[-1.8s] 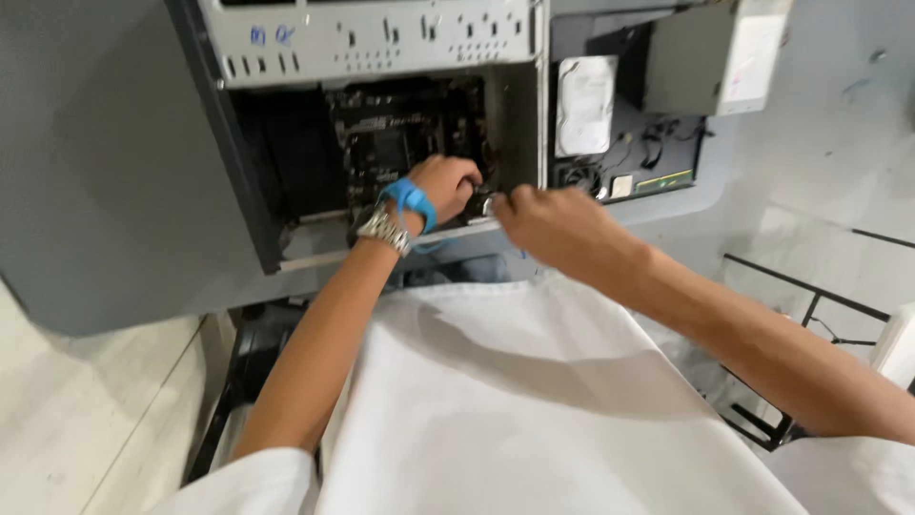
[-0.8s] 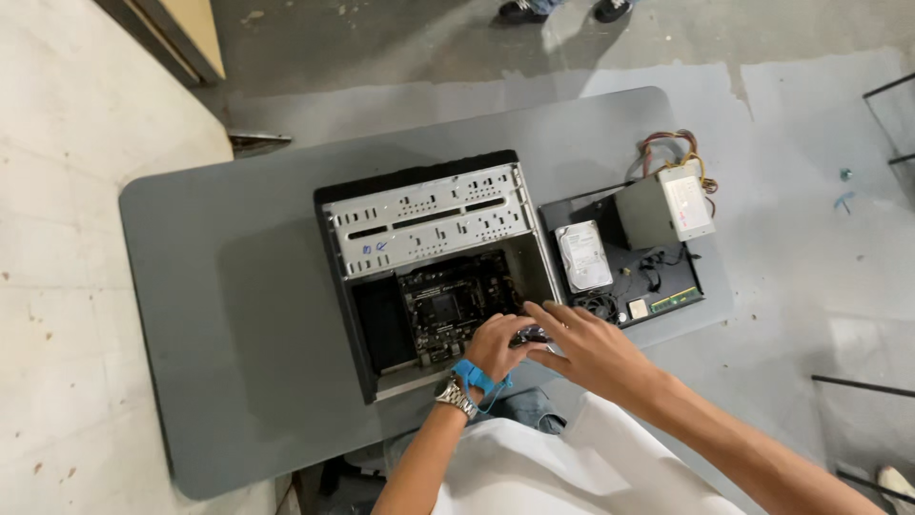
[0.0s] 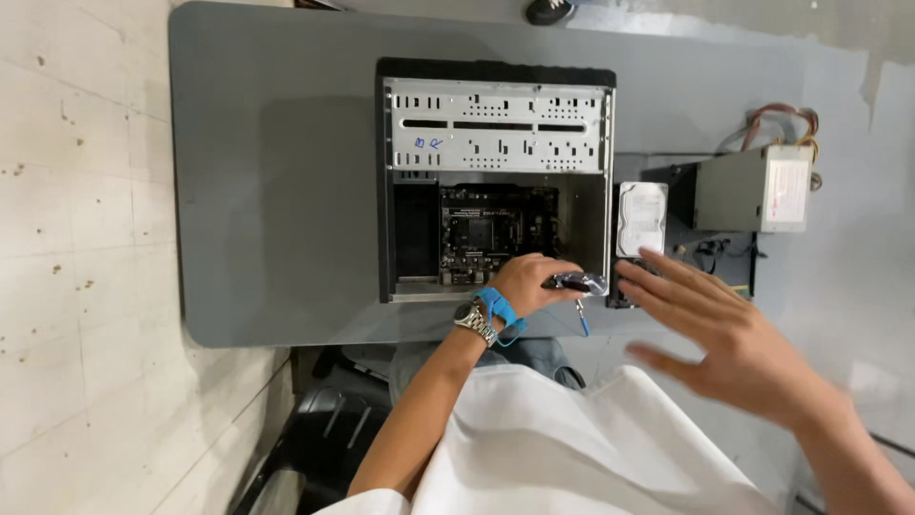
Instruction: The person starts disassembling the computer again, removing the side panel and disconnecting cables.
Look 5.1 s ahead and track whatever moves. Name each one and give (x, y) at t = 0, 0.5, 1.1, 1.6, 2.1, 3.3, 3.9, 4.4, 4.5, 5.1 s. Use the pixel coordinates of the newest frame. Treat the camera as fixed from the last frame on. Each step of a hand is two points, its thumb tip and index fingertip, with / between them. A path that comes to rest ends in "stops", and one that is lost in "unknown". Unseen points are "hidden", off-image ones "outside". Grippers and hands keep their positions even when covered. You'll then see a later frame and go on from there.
right hand: (629, 361)/(621, 292) (596, 283)/(608, 290) (594, 300)/(606, 285) (598, 300)/(604, 284) (592, 298)/(584, 275) (600, 294)/(587, 285) (580, 298)/(590, 268) (582, 290)/(589, 268) (590, 287)/(607, 278) (606, 305)/(584, 281)

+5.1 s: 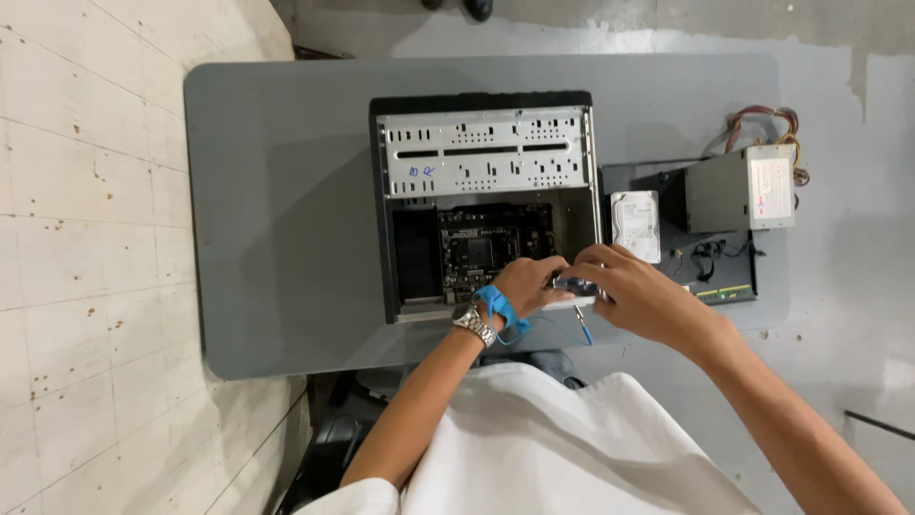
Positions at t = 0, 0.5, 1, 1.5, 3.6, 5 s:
screwdriver with dark handle: (573, 285) (578, 281) (570, 282) (565, 284) (827, 413) (807, 272)
left hand: (575, 302)/(571, 281) (584, 302)/(575, 283) (586, 305)/(575, 285) (576, 300)/(563, 283) (526, 242)/(543, 225) (576, 281)/(579, 258)
right hand: (599, 310)/(576, 288) (598, 297)/(591, 282) (585, 301)/(597, 288) (565, 296)/(549, 273) (827, 443)/(851, 394) (734, 292)/(766, 293)

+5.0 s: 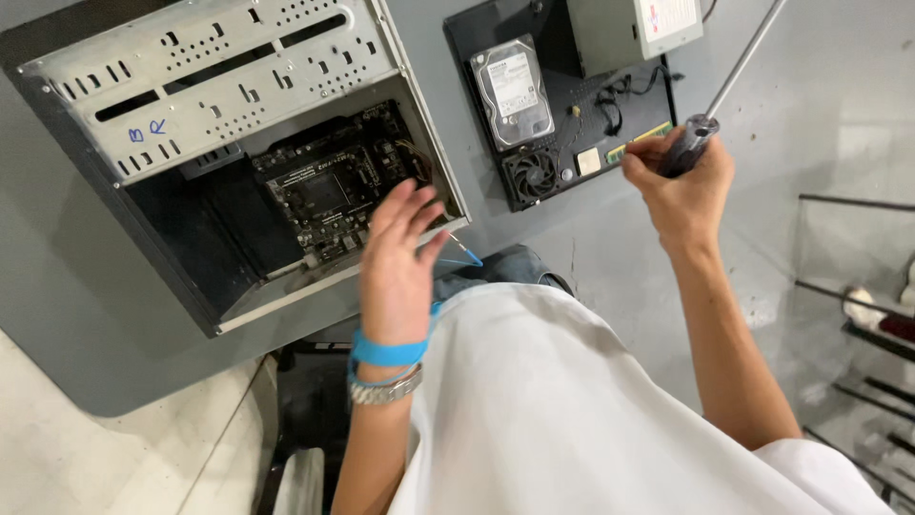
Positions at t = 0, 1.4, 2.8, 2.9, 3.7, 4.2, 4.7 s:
screwdriver with dark handle: (706, 120) (548, 23) hidden hidden hidden hidden hidden
left hand: (404, 231)/(408, 191) (299, 415)/(294, 398) (286, 201)/(283, 185) (289, 199)/(285, 185) (287, 205)/(287, 195) (260, 197)/(250, 188) (256, 196)/(243, 192)
right hand: (622, 169)/(659, 162) (529, 55)/(551, 64) (381, 196)/(376, 180) (393, 186)/(394, 177) (391, 158)/(392, 123) (382, 143)/(391, 109) (385, 152)/(395, 132)

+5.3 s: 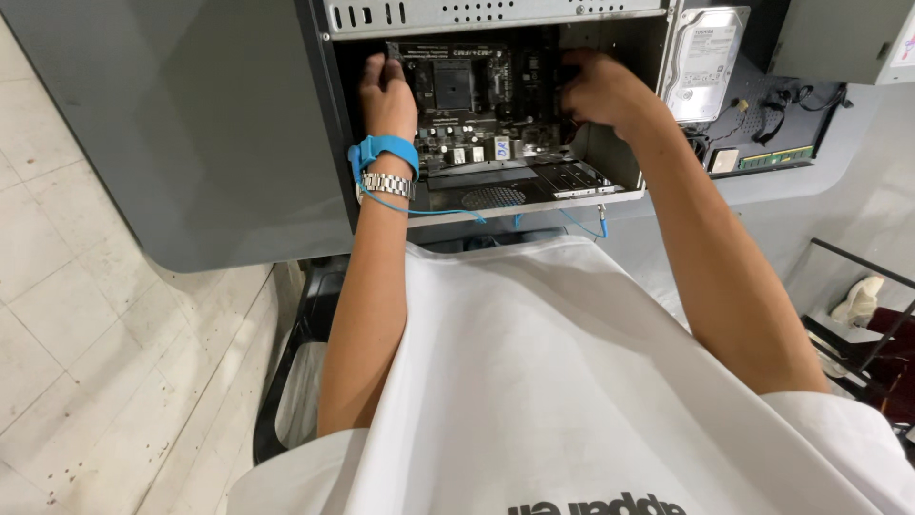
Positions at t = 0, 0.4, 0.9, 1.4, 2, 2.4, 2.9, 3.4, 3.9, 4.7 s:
black motherboard: (479, 100) (475, 95) (520, 134) (596, 213) outside outside outside outside stops
left hand: (389, 54)/(383, 46) (377, 70)/(372, 58) (409, 136)/(402, 126) (495, 180)/(478, 157) (521, 183)/(520, 152) (426, 218)/(422, 193) (418, 216)/(423, 194) (318, 171)/(359, 76) (610, 331)/(621, 202) (507, 268)/(562, 211)
right hand: (575, 107)/(562, 67) (596, 120)/(571, 101) (640, 132)/(615, 104) (709, 243)/(670, 216) outside outside outside outside (462, 419)/(455, 279) (466, 423)/(444, 300)

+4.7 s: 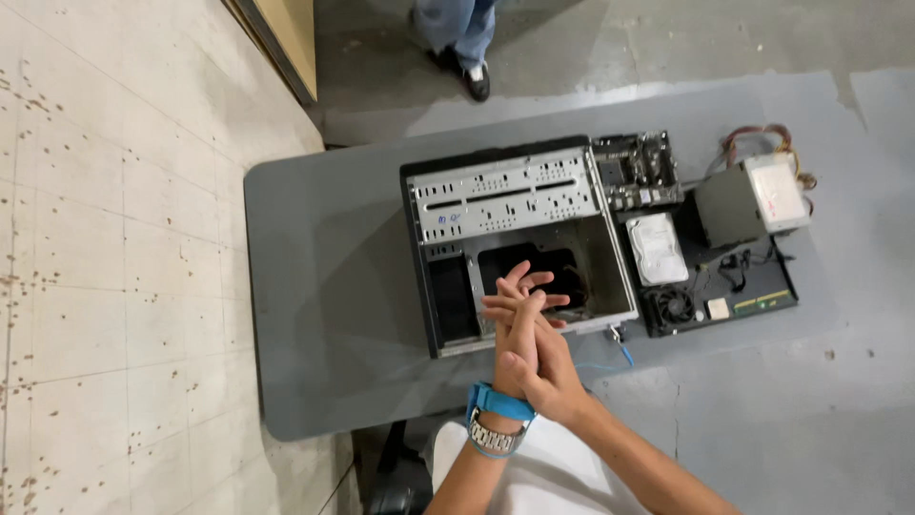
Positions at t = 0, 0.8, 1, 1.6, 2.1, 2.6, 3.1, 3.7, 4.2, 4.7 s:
metal I/O shield plate: (520, 319) (520, 319) (520, 319) (506, 320) (507, 329) (515, 340) (516, 344) (517, 348) (513, 344) (512, 340)
left hand: (524, 307)/(551, 282) (424, 454)/(416, 459) (428, 478)/(430, 474) (478, 301)/(479, 295) (474, 327)/(487, 313) (483, 342)/(492, 343) (492, 359)/(498, 359) (488, 354)/(495, 356) (519, 330)/(500, 348) (526, 367)/(503, 350)
right hand: (507, 364)/(488, 312) (630, 435)/(625, 428) (655, 447)/(649, 444) (540, 311)/(521, 297) (535, 311)/(523, 309) (540, 326)/(534, 331) (544, 334)/(536, 339) (547, 336)/(538, 340) (539, 329)/(541, 333) (564, 353)/(537, 334)

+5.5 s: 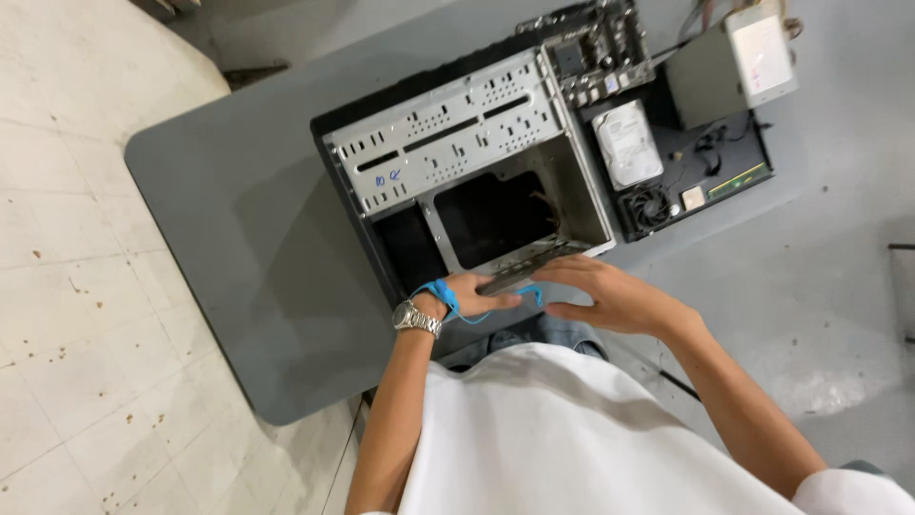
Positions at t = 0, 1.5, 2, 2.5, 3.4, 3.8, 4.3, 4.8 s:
black motherboard: (593, 54) (588, 61) (614, 57) (573, 119) (489, 245) (473, 242) (475, 239) (483, 238)
left hand: (525, 312)/(496, 291) (533, 313)/(495, 295) (531, 310)/(496, 298) (522, 301)/(493, 296) (521, 317)/(489, 339) (524, 309)/(501, 303) (507, 276)/(489, 295) (491, 276)/(470, 298)
right hand: (552, 316)/(537, 282) (620, 29)/(639, 36) (647, 6)/outside unknown

